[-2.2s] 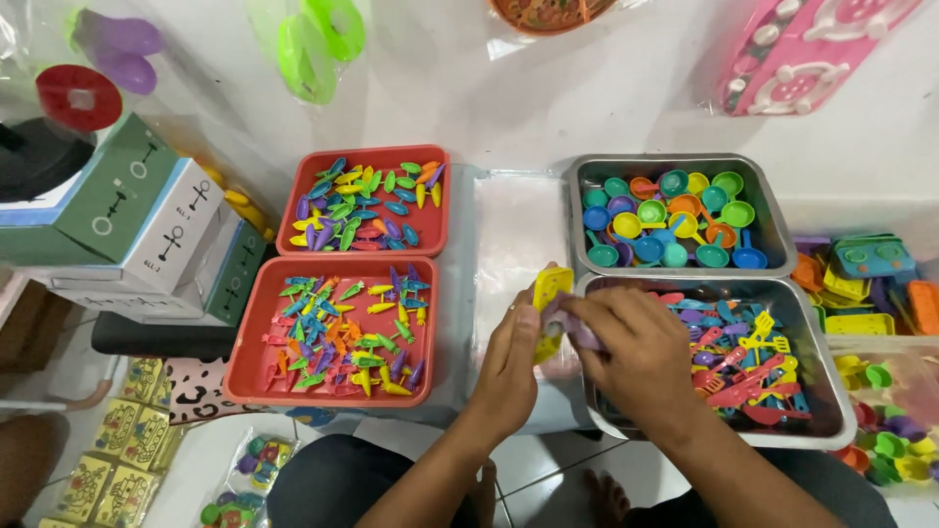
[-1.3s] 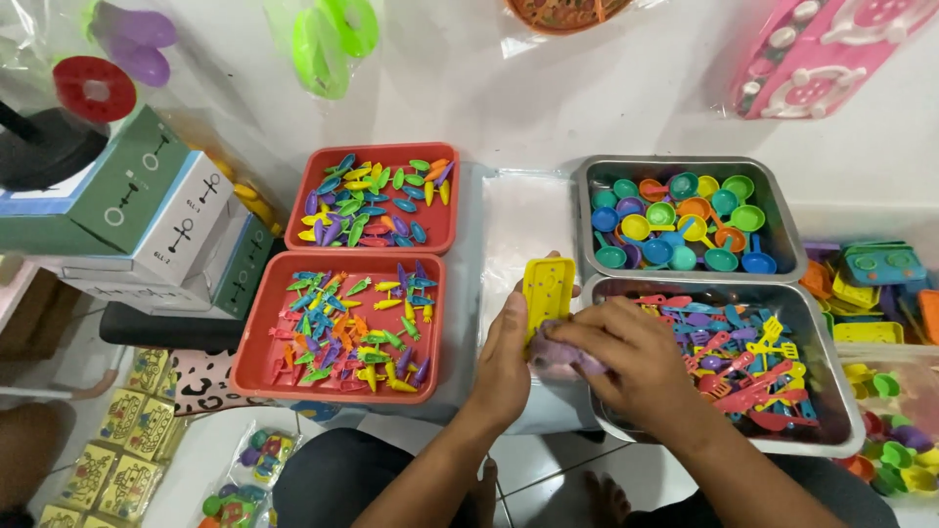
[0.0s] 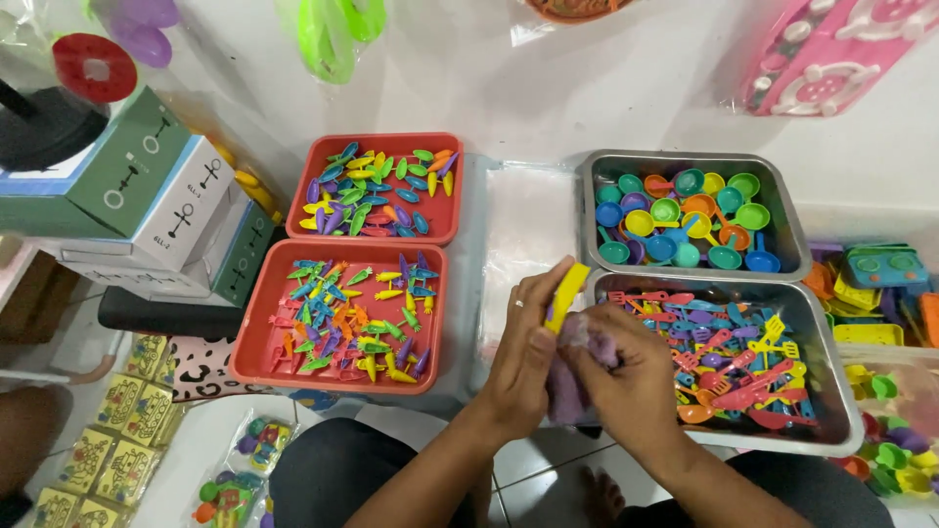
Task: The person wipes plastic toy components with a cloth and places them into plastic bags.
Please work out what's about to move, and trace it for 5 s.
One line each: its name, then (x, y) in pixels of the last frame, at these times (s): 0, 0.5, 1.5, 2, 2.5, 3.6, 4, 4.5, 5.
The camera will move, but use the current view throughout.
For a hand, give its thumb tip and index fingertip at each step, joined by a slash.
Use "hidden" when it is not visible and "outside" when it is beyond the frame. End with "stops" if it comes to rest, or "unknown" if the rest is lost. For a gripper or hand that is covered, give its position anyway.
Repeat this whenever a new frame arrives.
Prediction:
yellow toy stove with purple burners: (563, 301) (558, 297) (553, 296) (539, 298) (544, 303) (526, 298) (536, 310) (504, 305) (507, 314)
purple wiping cloth: (575, 367) (559, 347) (556, 347) (618, 319) (554, 354) (523, 334) (593, 313) (582, 316) (592, 323)
left hand: (550, 326)/(569, 262) (526, 295)/(561, 266) (520, 291)/(554, 269) (537, 289)/(535, 259) (543, 296)/(561, 274) (491, 279)/(539, 249) (575, 328)/(559, 268) (533, 296)/(538, 268) (546, 320)/(533, 264)
right hand: (570, 354)/(564, 335) (569, 356)/(554, 330) (562, 357)/(547, 328) (627, 290)/(621, 287) (571, 369)/(542, 341) (546, 352)/(531, 332) (592, 300)/(604, 302) (607, 318)/(624, 316) (617, 289)/(635, 301)

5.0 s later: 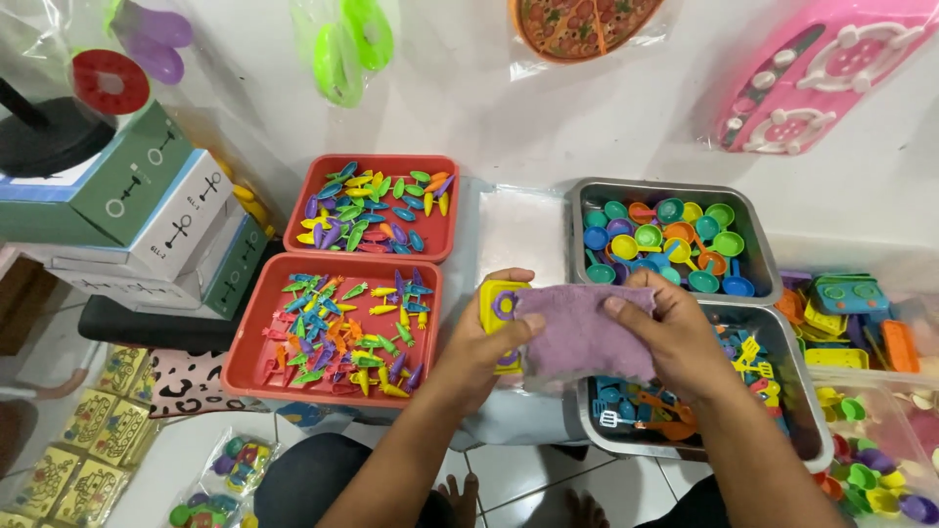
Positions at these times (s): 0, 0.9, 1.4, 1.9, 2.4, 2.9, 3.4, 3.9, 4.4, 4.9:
yellow toy stove with purple burners: (502, 324) (524, 354) (535, 369) (531, 347) (494, 313) (501, 316) (510, 319) (525, 317) (549, 313) (520, 315)
purple wiping cloth: (582, 334) (525, 325) (547, 317) (554, 326) (520, 345) (547, 335) (532, 338) (545, 343) (565, 338) (527, 365)
left hand: (539, 330)/(527, 278) (468, 290)/(524, 271) (510, 309)/(561, 306) (513, 315)/(535, 363) (450, 284)/(499, 261) (504, 339)/(551, 285) (482, 300)/(523, 263) (501, 304)/(541, 266) (541, 316)/(570, 279) (492, 300)/(536, 267)
right hand: (605, 303)/(623, 314) (534, 382)/(505, 327) (555, 342)/(542, 304) (559, 343)/(556, 310) (520, 389)/(508, 362) (551, 354)/(546, 319) (539, 355)/(535, 330) (550, 350)/(548, 333) (566, 350)/(566, 328) (536, 382)/(528, 360)

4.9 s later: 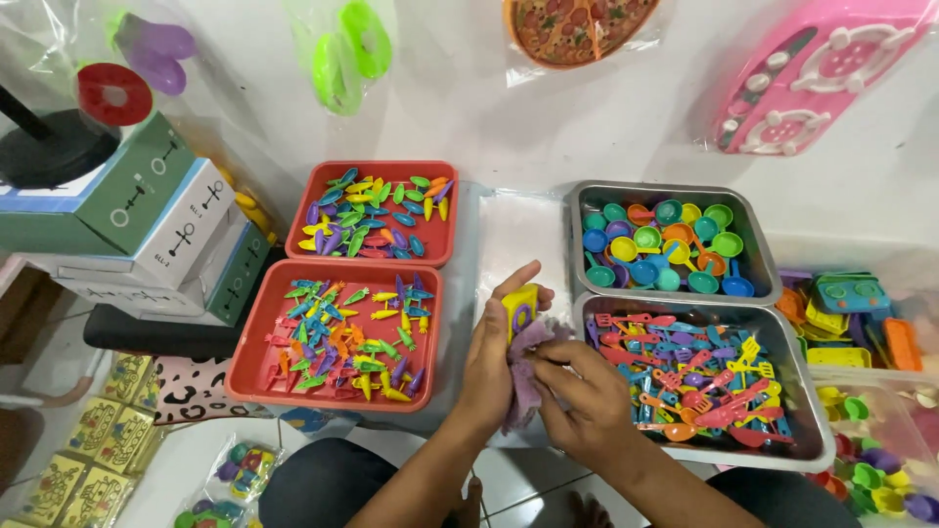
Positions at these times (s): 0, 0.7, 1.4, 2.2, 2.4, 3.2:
yellow toy stove with purple burners: (521, 317) (498, 320) (536, 325) (523, 305) (543, 290) (529, 291)
purple wiping cloth: (528, 367) (536, 356) (562, 331) (605, 329) (657, 302) (603, 341)
left hand: (493, 302)/(537, 270) (442, 301)/(496, 254) (515, 317)/(554, 277) (526, 274)/(521, 272) (550, 292)/(540, 266) (585, 331)/(577, 318)
right hand: (537, 384)/(529, 362) (538, 375)/(536, 356) (566, 344)/(560, 319) (632, 317)/(612, 306) (720, 268)/(677, 263) (637, 326)/(642, 347)

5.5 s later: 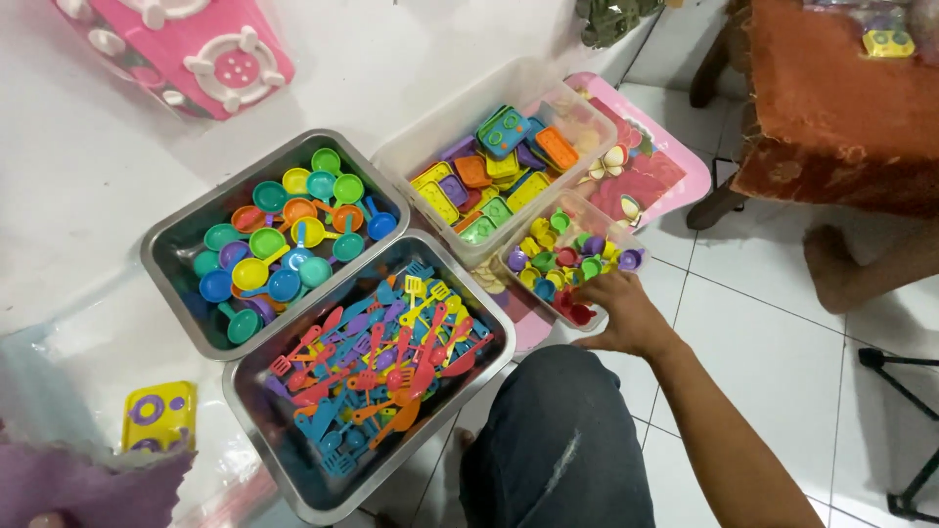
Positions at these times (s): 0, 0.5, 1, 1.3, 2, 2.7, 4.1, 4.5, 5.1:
purple wiping cloth: hidden hidden (77, 483) (108, 479) outside (160, 514) (209, 495) (191, 506) (192, 495)
small red toy pot: (580, 312) (581, 299) (582, 288) (609, 253) outside (182, 488) (181, 492) outside outside
right hand: (569, 342)/(573, 298) (567, 333)/(580, 318) (579, 290)/(581, 276) (604, 265)/(596, 240) outside (215, 509)/(171, 473) (219, 512)/(162, 463) outside/(120, 510) outside

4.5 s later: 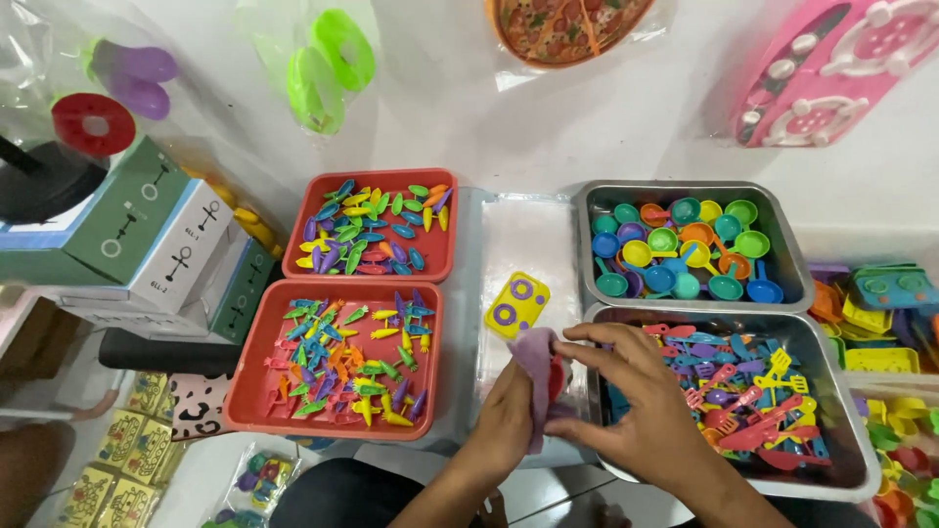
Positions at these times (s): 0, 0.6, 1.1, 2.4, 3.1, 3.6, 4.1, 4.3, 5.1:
purple wiping cloth: (534, 381) (531, 374) (567, 381) (547, 380) (546, 379) (535, 380) (559, 386) (534, 376) (556, 374)
small red toy pot: (556, 377) (544, 388) (586, 373) (571, 376) (570, 366) (560, 371) (568, 365) (546, 366) (582, 358)
left hand: (526, 367)/(553, 350) (518, 374)/(541, 368) (559, 398)/(575, 390) (548, 389)/(560, 356) (557, 407)/(563, 373) (537, 390)/(540, 365) (566, 399)/(568, 355) (524, 382)/(545, 349) (554, 379)/(547, 390)
right hand: (543, 434)/(554, 353) (548, 398)/(550, 371) (595, 384)/(602, 371) (590, 371)/(587, 369) (591, 364)/(585, 371) (574, 373)/(574, 382) (583, 367)/(578, 376) (556, 380)/(564, 405) (578, 382)/(583, 354)

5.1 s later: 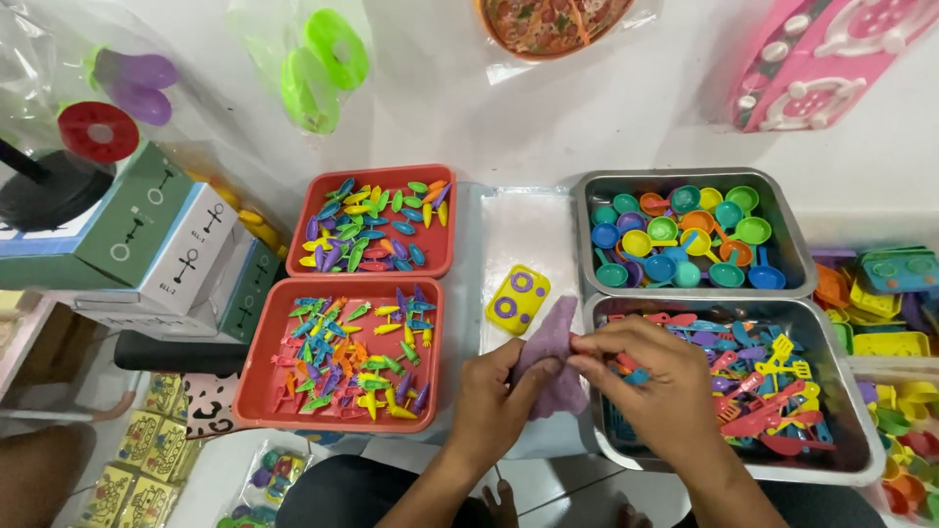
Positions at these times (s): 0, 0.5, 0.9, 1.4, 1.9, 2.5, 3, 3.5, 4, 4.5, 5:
purple wiping cloth: (552, 364) (571, 380) (549, 372) (558, 376) (563, 387) (554, 411) (544, 403) (510, 365) (520, 396) (547, 378) (520, 383)
small red toy pot: (577, 348) (571, 367) (568, 381) (572, 381) (588, 378) hidden hidden (523, 364) (526, 366) stops
left hand: (550, 370)/(544, 381) (565, 390)/(578, 380) (527, 364)/(563, 372) (535, 360)/(569, 346) (531, 380)/(573, 357) (534, 370)/(541, 404) (541, 425)/(551, 399) (509, 378)/(513, 371) (527, 393)/(517, 382) (533, 396)/(538, 362) (516, 382)/(513, 358)
right hand: (574, 371)/(578, 343) (588, 367)/(586, 343) (569, 380)/(564, 364) (579, 370)/(579, 357) (589, 367)/(587, 351) (581, 395)/(569, 376) (575, 395)/(571, 380) (530, 406)/(541, 365) (557, 398)/(527, 360) (543, 398)/(557, 383) (527, 407)/(536, 363)

